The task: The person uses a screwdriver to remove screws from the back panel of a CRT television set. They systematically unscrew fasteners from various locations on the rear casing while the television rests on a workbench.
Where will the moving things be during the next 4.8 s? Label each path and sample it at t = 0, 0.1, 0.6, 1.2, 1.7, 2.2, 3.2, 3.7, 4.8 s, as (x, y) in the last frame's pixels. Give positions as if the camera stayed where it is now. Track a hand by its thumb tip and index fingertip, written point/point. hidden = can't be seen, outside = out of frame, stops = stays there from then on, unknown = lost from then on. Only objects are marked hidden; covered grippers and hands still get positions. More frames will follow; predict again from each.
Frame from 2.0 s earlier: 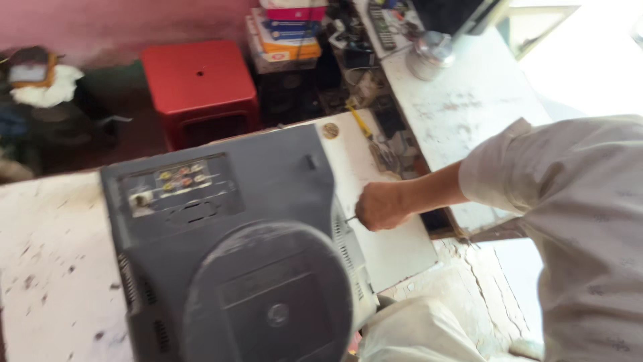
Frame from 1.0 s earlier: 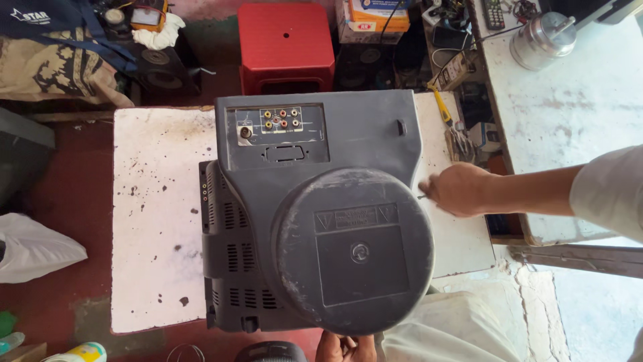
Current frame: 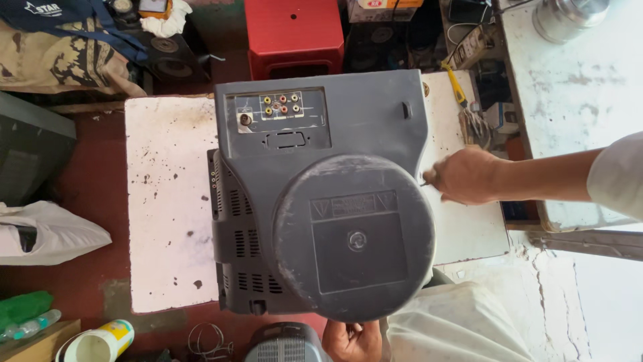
green-handled screwdriver: (427, 183) (429, 188) (426, 185) (425, 189) (451, 178) (532, 185) (518, 174) (510, 147) (489, 136)
left hand: (371, 299)/(357, 290) (373, 299)/(358, 290) (372, 302)/(360, 299) (372, 298)/(357, 296) (467, 271)/(467, 263) (436, 180)/(437, 181) (441, 171)/(446, 173) (437, 161)/(442, 163) (461, 153)/(466, 148)
right hand: (438, 197)/(440, 171) (443, 193)/(458, 183) (453, 194)/(455, 179) (445, 191)/(446, 186) (461, 181)/(457, 176) (544, 192)/(534, 175) (530, 178)/(516, 167) (533, 145)/(529, 130) (518, 134)/(522, 120)

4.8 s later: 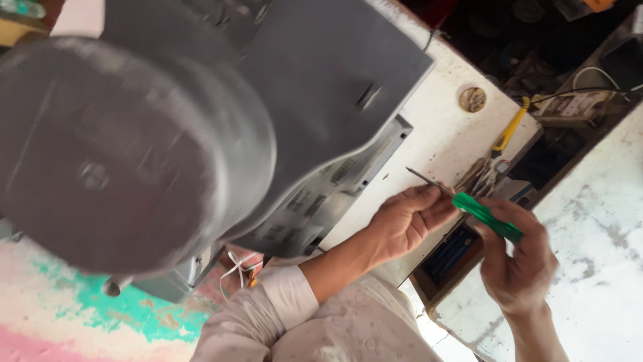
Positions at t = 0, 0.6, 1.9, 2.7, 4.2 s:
green-handled screwdriver: (459, 199) (352, 316) (117, 179) (105, 177) (103, 182)
left hand: (430, 188)/(440, 189) (311, 299)/(318, 305) (192, 169)/(196, 169) (191, 186)/(196, 187) (191, 171)/(192, 154)
right hand: (483, 223)/(500, 215) (354, 290)/(367, 290) (132, 189)/(116, 177) (110, 175)/(111, 173) (105, 180)/(108, 197)

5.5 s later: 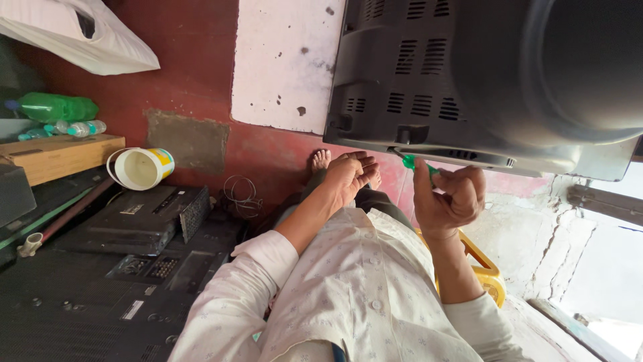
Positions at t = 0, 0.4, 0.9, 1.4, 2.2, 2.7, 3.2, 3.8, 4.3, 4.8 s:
grey CRT television: (482, 80) (482, 80) (482, 80) (482, 80) (482, 80) (482, 80) (482, 80) (482, 80) (482, 80) (474, 28)
green-handled screwdriver: (410, 162) (417, 155) (413, 161) (409, 155) (415, 159) (412, 158) (414, 155) outside (595, 122) (602, 113)
left hand: (361, 174)/(366, 156) (362, 174)/(367, 158) (370, 170)/(377, 154) (357, 169)/(365, 151) (345, 166)/(349, 144) (344, 164)/(346, 143) (335, 154)/(337, 143) (312, 130)/(329, 137) (317, 123)/(337, 133) (317, 125)/(333, 127)
right hand: (418, 162)/(441, 182) (416, 165)/(434, 172) (410, 162)/(430, 184) (407, 170)/(427, 171) (410, 160)/(436, 180) (411, 171)/(427, 179) (415, 159)/(426, 171) outside (585, 144)/(598, 153) (528, 159)/(521, 154)

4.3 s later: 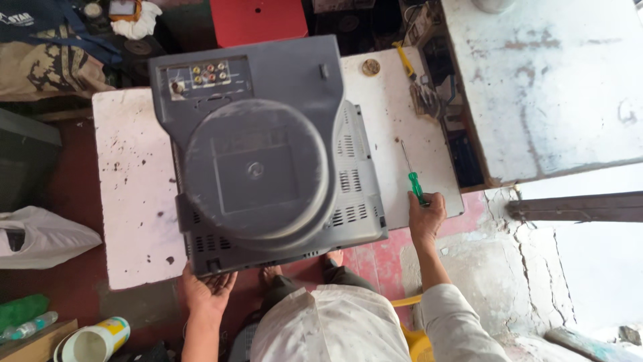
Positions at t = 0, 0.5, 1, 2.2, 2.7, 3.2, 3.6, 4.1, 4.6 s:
grey CRT television: (266, 156) (267, 157) (292, 197) (296, 83) (255, 114) stops
left hand: (189, 261)/(214, 260) (191, 262)/(208, 257) (183, 277)/(195, 272) (53, 121)/(57, 96) (81, 171)/(92, 108) (86, 193)/(118, 165) (35, 67)/(58, 59) outside (214, 32)/(227, 37)
right hand: (412, 196)/(424, 199) (384, 220)/(382, 217) (428, 259)/(424, 253) (457, 148)/(470, 136) (165, 209)/(182, 207) (96, 143)/(105, 134) (125, 85)/(142, 83) (130, 56)/(149, 59) (155, 27)/(170, 36)

